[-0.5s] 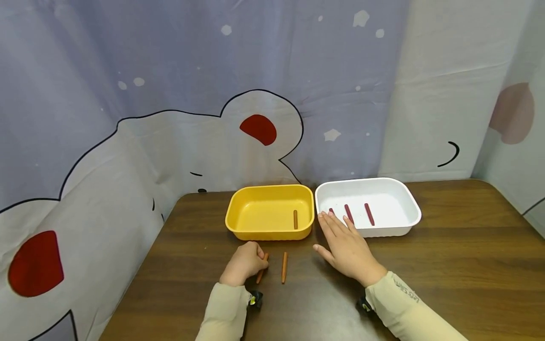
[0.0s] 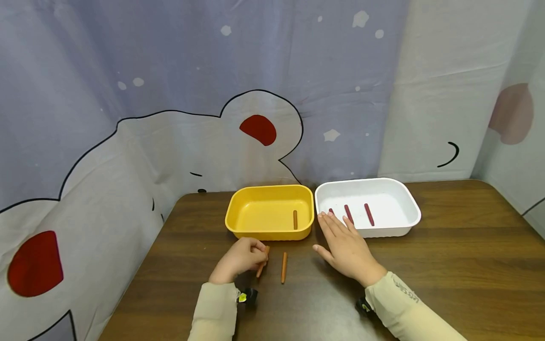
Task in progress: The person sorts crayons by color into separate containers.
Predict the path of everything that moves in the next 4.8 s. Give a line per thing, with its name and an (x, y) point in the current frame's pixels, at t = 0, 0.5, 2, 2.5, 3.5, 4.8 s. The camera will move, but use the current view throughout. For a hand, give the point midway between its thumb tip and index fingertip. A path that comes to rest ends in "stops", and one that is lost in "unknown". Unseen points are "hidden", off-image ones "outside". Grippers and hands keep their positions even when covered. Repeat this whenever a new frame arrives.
orange crayon: (263, 262) (265, 250) (276, 214) (274, 221) stops
left hand: (264, 253) (267, 238) (276, 210) (273, 220) (270, 211) (279, 248)

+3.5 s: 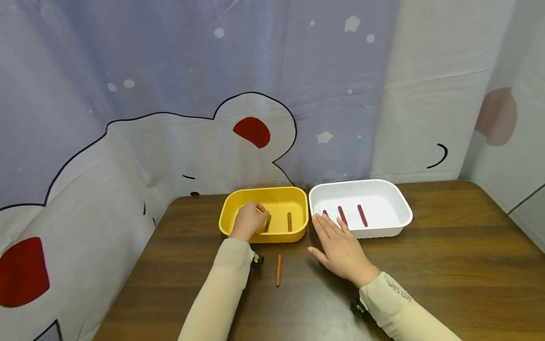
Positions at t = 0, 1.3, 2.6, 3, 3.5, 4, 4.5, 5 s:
orange crayon: (278, 270) (278, 270) (278, 265) (278, 265) (272, 263) (260, 246) (254, 221) (250, 214)
left hand: (264, 213) (274, 251) (275, 264) (276, 263) (274, 252) (261, 235) (252, 214) (249, 206)

